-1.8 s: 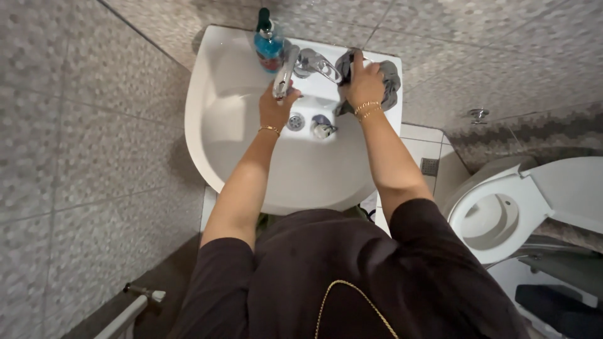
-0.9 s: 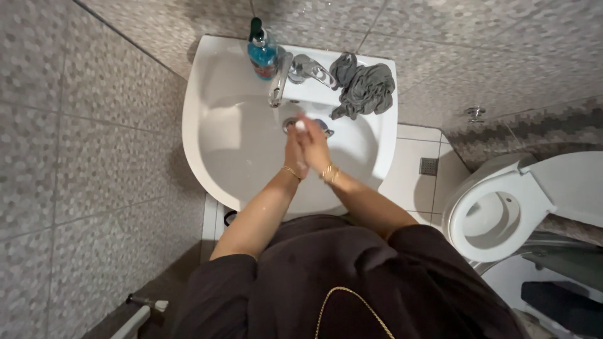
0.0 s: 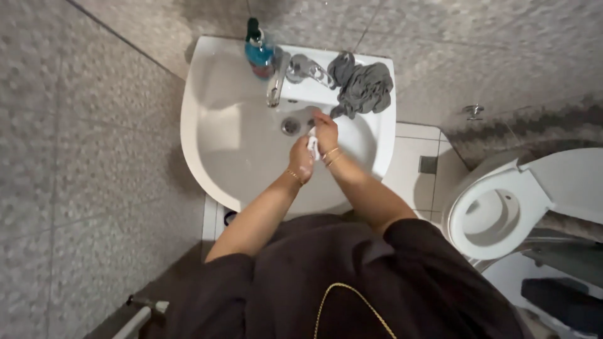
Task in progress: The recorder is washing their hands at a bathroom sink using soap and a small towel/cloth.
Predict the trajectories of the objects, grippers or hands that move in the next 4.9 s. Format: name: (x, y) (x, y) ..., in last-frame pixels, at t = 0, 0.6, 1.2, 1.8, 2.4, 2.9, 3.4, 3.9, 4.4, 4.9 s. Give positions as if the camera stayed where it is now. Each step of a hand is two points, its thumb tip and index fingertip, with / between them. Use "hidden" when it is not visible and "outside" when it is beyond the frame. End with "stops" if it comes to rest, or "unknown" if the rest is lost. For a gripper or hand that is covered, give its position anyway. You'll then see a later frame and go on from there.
white soap bar: (314, 139) (320, 138) (320, 140) (319, 141) (354, 80) (363, 87) stops
small white and grey sock with green stripe: (314, 151) (319, 148) (319, 152) (318, 155) (319, 134) (319, 136) (310, 139) (310, 149) stops
left hand: (312, 147)/(314, 140) (315, 136)/(318, 139) (309, 139)/(315, 140) (311, 137)/(320, 150) (318, 128)/(318, 126) (313, 125)/(320, 125) (304, 117)/(315, 124) (312, 135)/(315, 138) (313, 130)/(318, 136) (312, 130)/(319, 133)
right hand: (320, 120)/(317, 112) (317, 124)/(315, 125) (315, 130)/(322, 118) (313, 119)/(313, 117) (341, 81)/(356, 61) (324, 109)/(325, 85) (313, 124)/(312, 122) (309, 134)/(311, 134) (314, 125)/(313, 126) (311, 135)/(310, 131)

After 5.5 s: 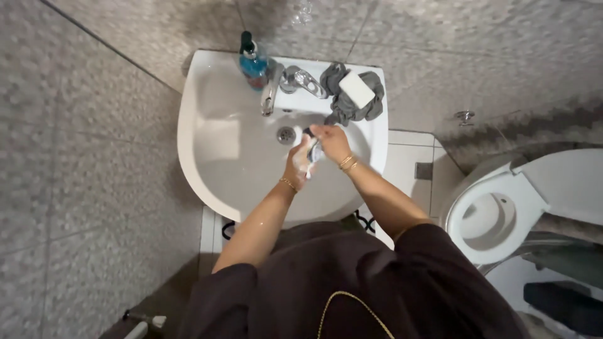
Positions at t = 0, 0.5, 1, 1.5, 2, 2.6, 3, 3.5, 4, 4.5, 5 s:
small white and grey sock with green stripe: (310, 151) (303, 144) (302, 152) (306, 142) (304, 150) (299, 148) (299, 149) (299, 151) (315, 141) (296, 144) (316, 146)
left hand: (305, 136)/(317, 144) (299, 128)/(307, 134) (295, 138)/(308, 144) (298, 137)/(299, 143) (302, 136)/(313, 139) (316, 147)/(314, 141) (297, 138)/(306, 138) (295, 134)/(309, 138) (303, 157)/(310, 147) (304, 132)/(316, 133) (309, 138)/(315, 142)
right hand: (310, 126)/(313, 128) (322, 125)/(315, 135) (305, 126)/(307, 135) (307, 125)/(308, 128) (301, 141)/(308, 137) (295, 145)/(301, 146) (300, 132)/(309, 134) (295, 140)/(304, 141) (318, 129)/(317, 129) (296, 157)/(300, 152) (317, 135)/(315, 131)

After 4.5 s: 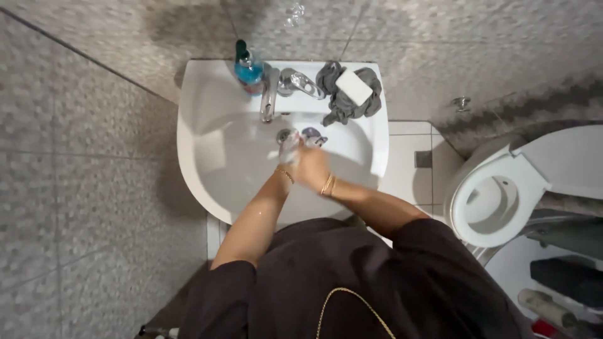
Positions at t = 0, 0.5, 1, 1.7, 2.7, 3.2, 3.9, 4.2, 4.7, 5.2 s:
white soap bar: (353, 87) (353, 87) (353, 87) (353, 87) (353, 87) (353, 87) (353, 87) (353, 87) (344, 74) (326, 122)
small white and grey sock with green stripe: (290, 147) (312, 146) (318, 136) (293, 150) (299, 148) (234, 119) (211, 76) stops
small white and grey sock with green stripe: (314, 137) (314, 137) (314, 137) (314, 137) (314, 137) (310, 133) (302, 137) (308, 139) (283, 131) (287, 134)
left hand: (297, 134)/(310, 134) (303, 139)/(309, 143) (302, 137)/(305, 142) (294, 142)/(300, 135) (289, 141)/(302, 138) (234, 109)/(238, 111) (233, 109)/(224, 98) (292, 131)/(298, 133) (281, 125)/(285, 123) (299, 131)/(293, 128)
right hand: (290, 159)/(295, 155) (310, 136)/(308, 132) (326, 119)/(323, 121) (290, 159)/(292, 150) (295, 151)/(305, 139) (310, 135)/(318, 129) (308, 142)/(307, 132) (314, 142)/(311, 128) (344, 93)/(343, 69) (327, 120)/(330, 103)

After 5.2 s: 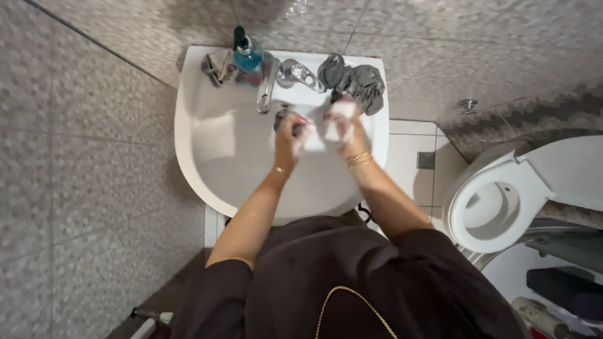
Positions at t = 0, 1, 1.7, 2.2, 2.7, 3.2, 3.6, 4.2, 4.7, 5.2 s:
white soap bar: (340, 121) (294, 122) (297, 120) (299, 118) (346, 95) (371, 83) stops
small white and grey sock with green stripe: (299, 130) (291, 141) (318, 120) (297, 139) (315, 140) (318, 146) (298, 147) (312, 141) (305, 140) (312, 138)
left hand: (308, 126)/(303, 123) (283, 122)/(301, 113) (319, 144)/(316, 119) (289, 127)/(301, 118) (298, 130)/(320, 121) (302, 137)/(314, 133) (297, 136)/(306, 134) (299, 136)/(304, 138) (299, 134)/(308, 131) (298, 137)/(306, 133)
right hand: (337, 117)/(341, 100) (291, 128)/(288, 113) (318, 105)/(304, 105) (293, 122)/(294, 105) (336, 91)/(352, 72) (326, 140)/(324, 132) (294, 148)/(301, 143) (310, 131)/(309, 130) (302, 138)/(307, 132) (306, 137)/(311, 135)

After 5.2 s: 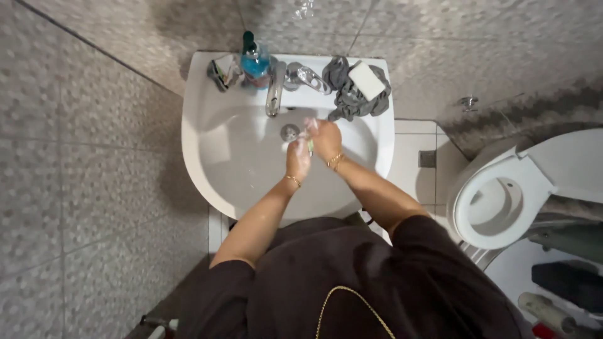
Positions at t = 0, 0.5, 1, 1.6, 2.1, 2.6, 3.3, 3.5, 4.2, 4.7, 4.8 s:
small white and grey sock with green stripe: (307, 139) (301, 145) (311, 140) (293, 144) (305, 143) (297, 137) (301, 144) (294, 145) (314, 144) (312, 137) (313, 142)
left hand: (293, 140)/(301, 135) (299, 145)/(304, 138) (298, 135)/(304, 141) (292, 129)/(304, 123) (299, 132)/(307, 124) (289, 138)/(289, 128) (304, 138)/(307, 135) (293, 134)/(302, 130) (306, 142)/(312, 142) (313, 146)/(307, 142) (317, 147)/(312, 137)
right hand: (301, 139)/(306, 136) (301, 135)/(305, 142) (318, 122)/(312, 125) (293, 141)/(297, 143) (307, 130)/(310, 131) (320, 144)/(317, 139) (304, 119)/(308, 129) (295, 136)/(298, 135) (316, 113)/(313, 121) (323, 120)/(323, 125) (316, 120)/(314, 125)

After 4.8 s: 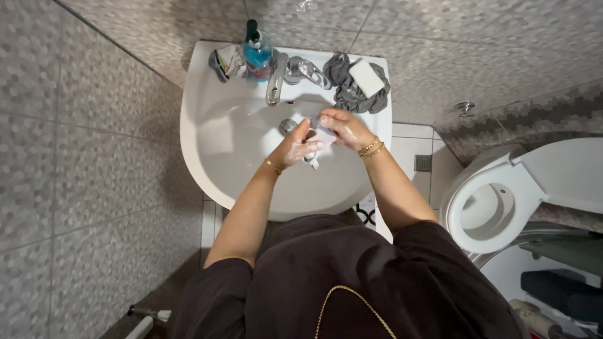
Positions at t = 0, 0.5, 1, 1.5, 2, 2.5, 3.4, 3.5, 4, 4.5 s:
small white and grey sock with green stripe: (318, 139) (333, 134) (317, 137) (301, 145) (300, 139) (291, 135) (296, 150) (298, 152) (288, 124) (306, 92)
chrome faucet lever: (313, 73) (313, 73) (313, 73) (313, 73) (313, 73) (313, 73) (313, 73) (313, 73) (313, 61) (317, 68)
left hand: (322, 144)/(317, 134) (296, 113)/(298, 114) (308, 126)/(313, 127) (306, 126)/(312, 123) (311, 137)/(312, 130) (312, 145)/(308, 128) (301, 128)/(309, 125) (296, 125)/(305, 123) (281, 101)/(288, 102) (314, 98)/(307, 96)
right hand: (322, 117)/(319, 123) (331, 109)/(334, 122) (322, 110)/(324, 121) (301, 141)/(303, 128) (297, 141)/(297, 139) (289, 137)/(290, 135) (293, 133)/(293, 134) (292, 132)/(291, 133) (327, 75)/(317, 52) (311, 82)/(308, 77)

